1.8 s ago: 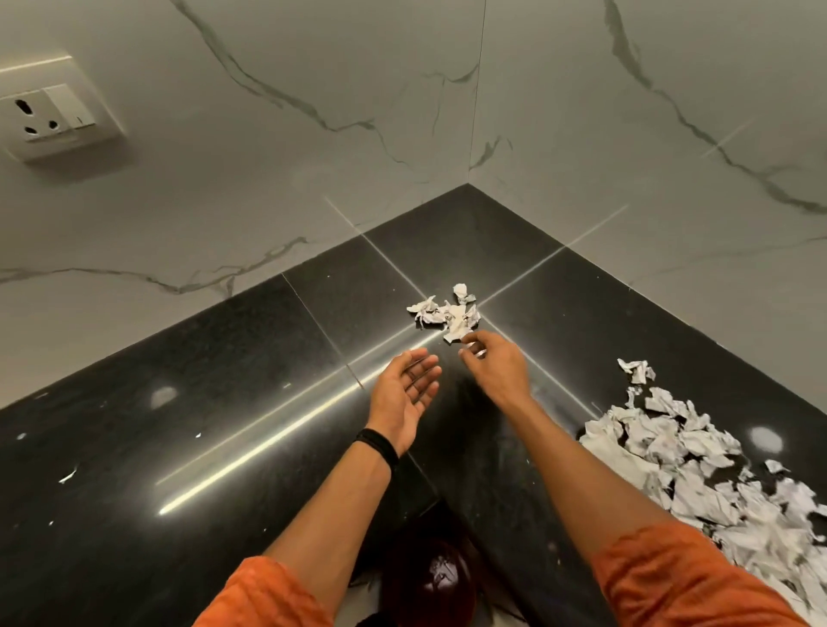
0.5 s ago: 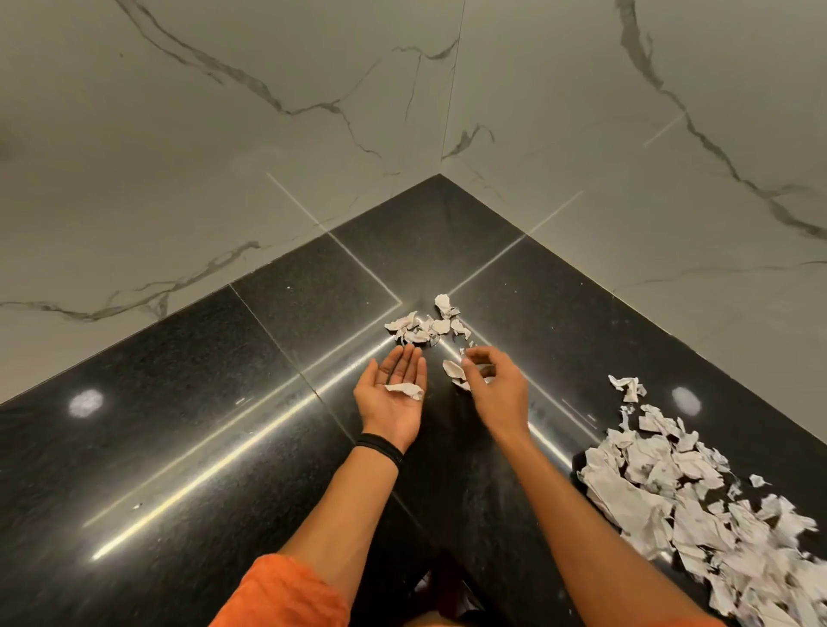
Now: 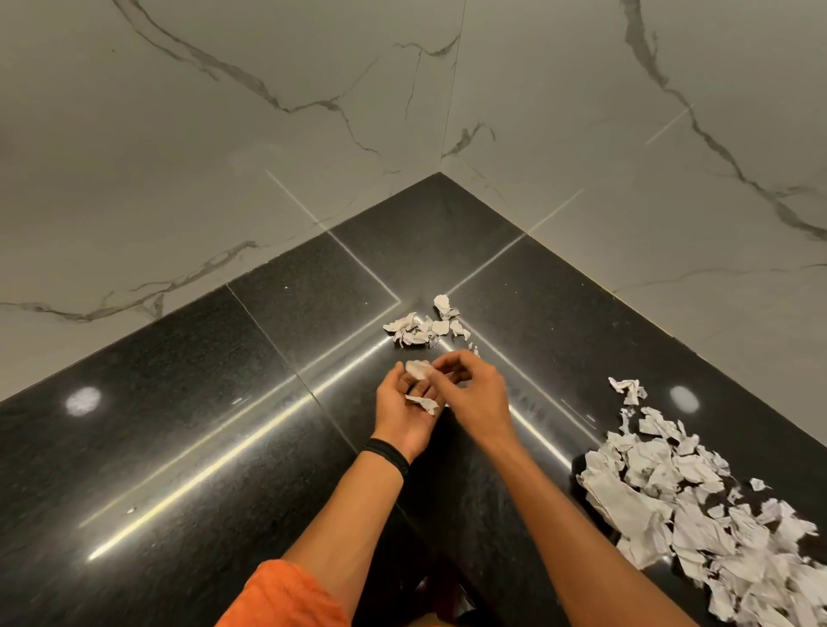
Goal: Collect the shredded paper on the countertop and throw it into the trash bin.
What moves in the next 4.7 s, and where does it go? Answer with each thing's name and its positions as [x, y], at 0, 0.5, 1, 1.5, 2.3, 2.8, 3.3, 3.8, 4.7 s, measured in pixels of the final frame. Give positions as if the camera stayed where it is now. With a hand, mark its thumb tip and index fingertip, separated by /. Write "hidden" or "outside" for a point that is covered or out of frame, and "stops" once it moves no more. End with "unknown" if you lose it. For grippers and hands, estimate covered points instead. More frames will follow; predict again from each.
small bunch of white paper scraps: [420, 401] [410, 397] [418, 394] [426, 389] [414, 381] [413, 378] [419, 375] [412, 364] [409, 370]
left hand: [407, 365]/[432, 366] [395, 368]/[419, 366] [406, 368]/[431, 365] [411, 361]/[439, 361] [399, 358]/[423, 351] [399, 355]/[424, 348] [404, 351]/[427, 344] [405, 344]/[424, 333] [398, 350]/[419, 339]
right hand: [428, 369]/[433, 367] [462, 406]/[456, 399] [463, 347]/[466, 335] [432, 370]/[434, 355] [456, 347]/[453, 337] [459, 328]/[461, 315] [454, 334]/[456, 325] [438, 320]/[428, 314] [409, 364]/[423, 356]

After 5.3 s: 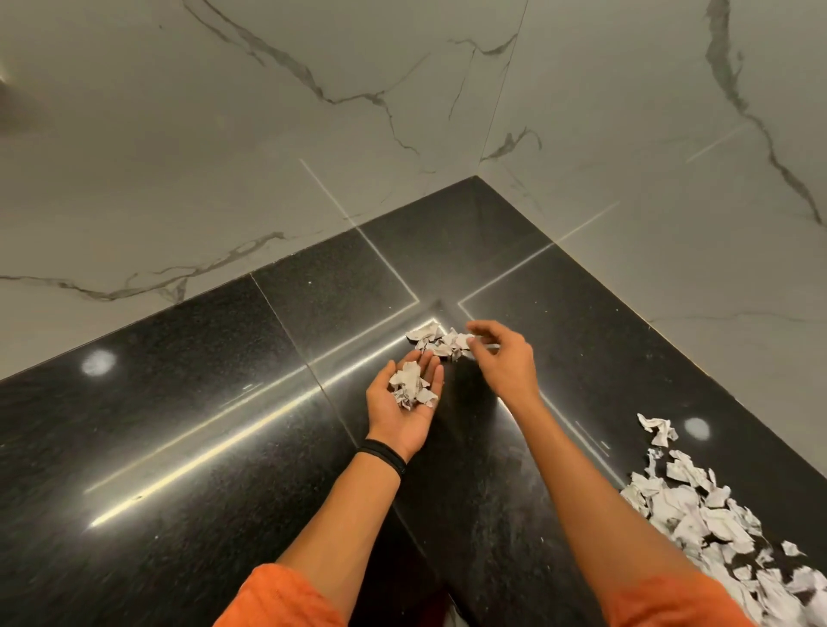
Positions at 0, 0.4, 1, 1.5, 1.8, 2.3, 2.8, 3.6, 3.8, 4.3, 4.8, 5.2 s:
small bunch of white paper scraps: [411, 387] [407, 386] [420, 387] [409, 385] [414, 389] [410, 387] [400, 389] [402, 375] [412, 376] [411, 379] [416, 381] [394, 393]
left hand: [400, 364]/[424, 355] [398, 362]/[421, 356] [410, 368]/[433, 360] [400, 363]/[423, 355] [403, 367]/[424, 358] [396, 366]/[423, 356] [387, 368]/[410, 357] [393, 356]/[413, 346] [396, 357]/[422, 344] [394, 361]/[420, 343] [397, 359]/[425, 346] [373, 370]/[403, 356]
right hand: [472, 340]/[468, 327] [481, 354]/[475, 347] [426, 401]/[425, 380] [462, 354]/[454, 347] [471, 356]/[471, 348] [434, 396]/[437, 378] [428, 358]/[425, 355] [408, 368]/[404, 351] [403, 399]/[401, 370] [465, 350]/[462, 333] [457, 356]/[452, 352] [444, 369]/[445, 358]

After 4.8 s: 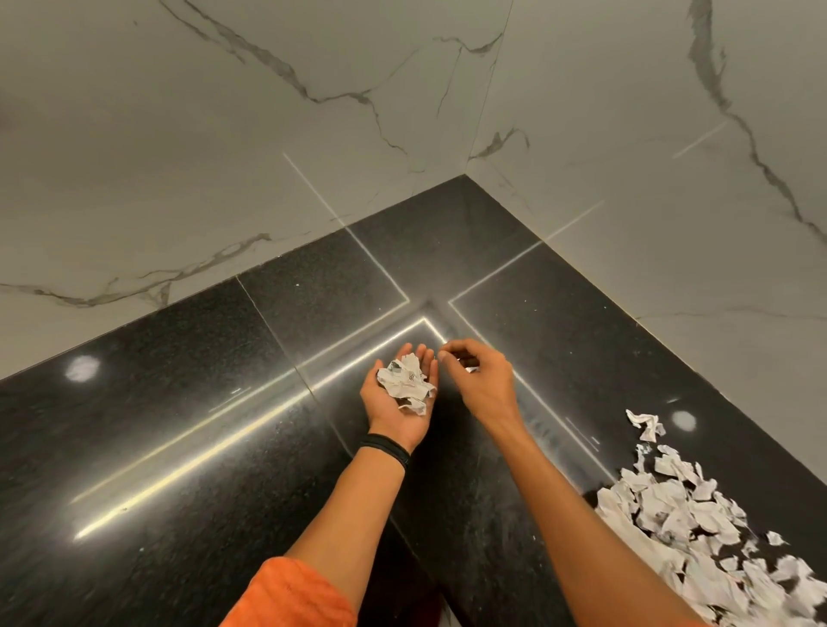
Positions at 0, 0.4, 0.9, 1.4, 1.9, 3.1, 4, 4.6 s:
small bunch of white paper scraps: [406, 383] [386, 389] [405, 385] [433, 396] [415, 501] [396, 600] [407, 580] [407, 580]
left hand: [387, 361]/[414, 347] [363, 373]/[392, 358] [380, 367]/[413, 356] [410, 387]/[444, 379] [383, 542]/[426, 537] outside outside outside
right hand: [446, 356]/[441, 353] [434, 370]/[435, 358] [414, 370]/[410, 364] [476, 396]/[463, 379] [470, 567]/[445, 535] outside outside outside

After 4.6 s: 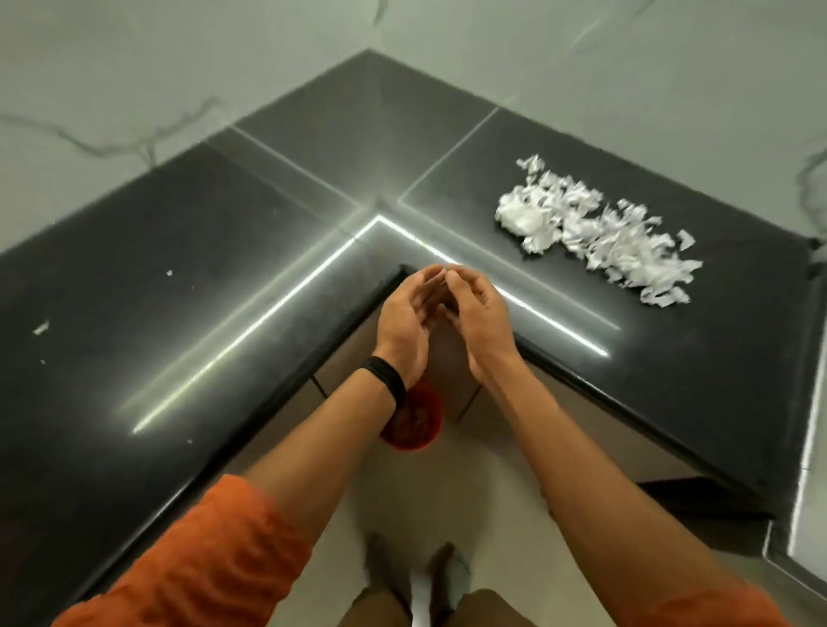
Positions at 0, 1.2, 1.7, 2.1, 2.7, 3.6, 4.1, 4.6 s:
large bunch of crumpled white paper: [527, 216] [524, 196] [472, 200] [471, 199] [495, 189] [501, 207] stops
left hand: [429, 278]/[448, 271] [485, 185]/[490, 193] [459, 169]/[481, 183] [461, 166]/[477, 181] [482, 175]/[510, 191] [485, 191]/[508, 190] [492, 189]/[518, 189] [486, 182]/[515, 191]
right hand: [447, 277]/[441, 274] [517, 208]/[534, 185] [536, 188]/[535, 182] [508, 219]/[504, 217] [488, 181]/[485, 171] [530, 243]/[531, 230] [497, 199]/[497, 169] [519, 172]/[521, 161]

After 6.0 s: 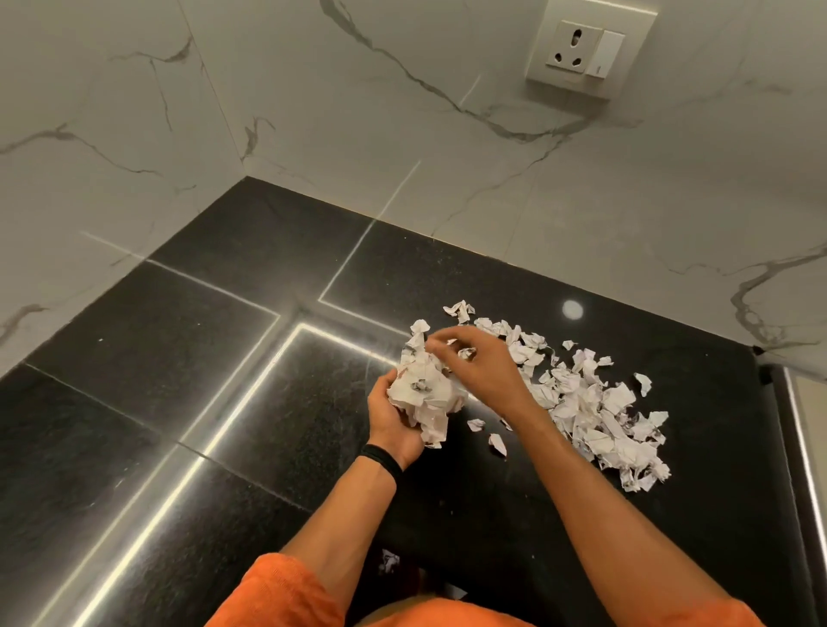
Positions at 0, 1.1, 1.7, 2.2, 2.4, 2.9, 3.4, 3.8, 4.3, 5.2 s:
large bunch of crumpled white paper: [424, 388] [413, 391] [406, 380] [419, 376] [422, 378] [427, 378] [435, 371] [439, 379] [413, 448] outside
left hand: [402, 371]/[433, 367] [392, 364]/[421, 354] [379, 360]/[411, 353] [390, 353]/[424, 346] [398, 352]/[434, 347] [403, 354]/[436, 345] [408, 349]/[442, 340] [410, 354]/[445, 346] [372, 429]/[405, 403] outside
right hand: [430, 346]/[430, 341] [387, 362]/[391, 342] [449, 369]/[442, 353] [442, 342]/[446, 317] [412, 366]/[414, 345] [418, 347]/[413, 333] [453, 329]/[437, 322] [489, 352]/[474, 344] [456, 403]/[428, 394] outside/[387, 624]

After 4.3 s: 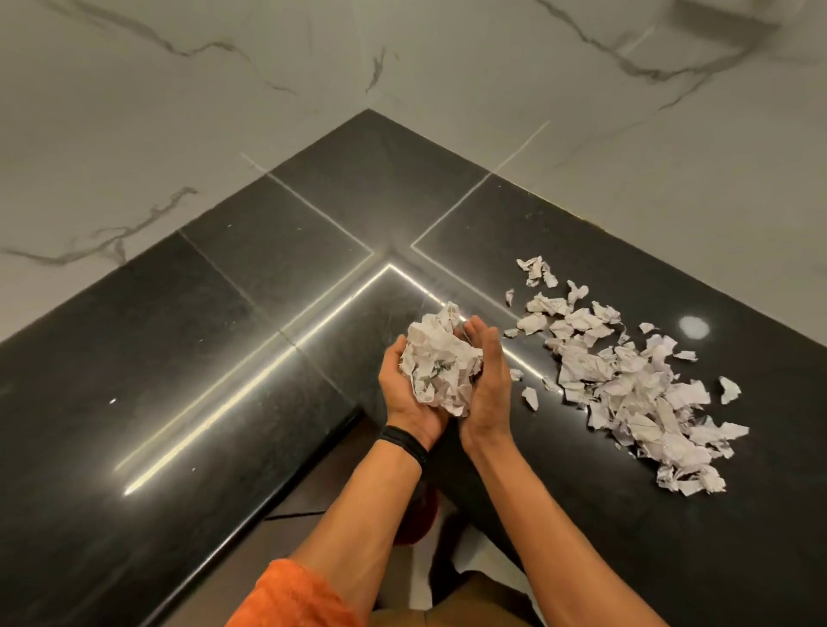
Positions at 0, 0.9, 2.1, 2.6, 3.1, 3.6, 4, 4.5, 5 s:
large bunch of crumpled white paper: [441, 362] [377, 553] [396, 513] hidden hidden hidden hidden hidden hidden
handful of torn white paper: hidden hidden hidden hidden hidden hidden [595, 367] [600, 353] [591, 324]
left hand: [410, 336]/[447, 327] [355, 538]/[384, 523] [371, 508]/[387, 499] [333, 518]/[366, 500] [342, 515]/[397, 497] [515, 416]/[542, 415] [536, 365]/[555, 369] [529, 329]/[547, 334] [552, 294]/[578, 309]
right hand: [489, 329]/[469, 319] [398, 525]/[391, 521] [417, 507]/[413, 503] [381, 509]/[377, 501] [416, 533]/[400, 514] [567, 459]/[575, 439] [593, 368]/[595, 341] [600, 363]/[615, 341] [599, 320]/[610, 306]

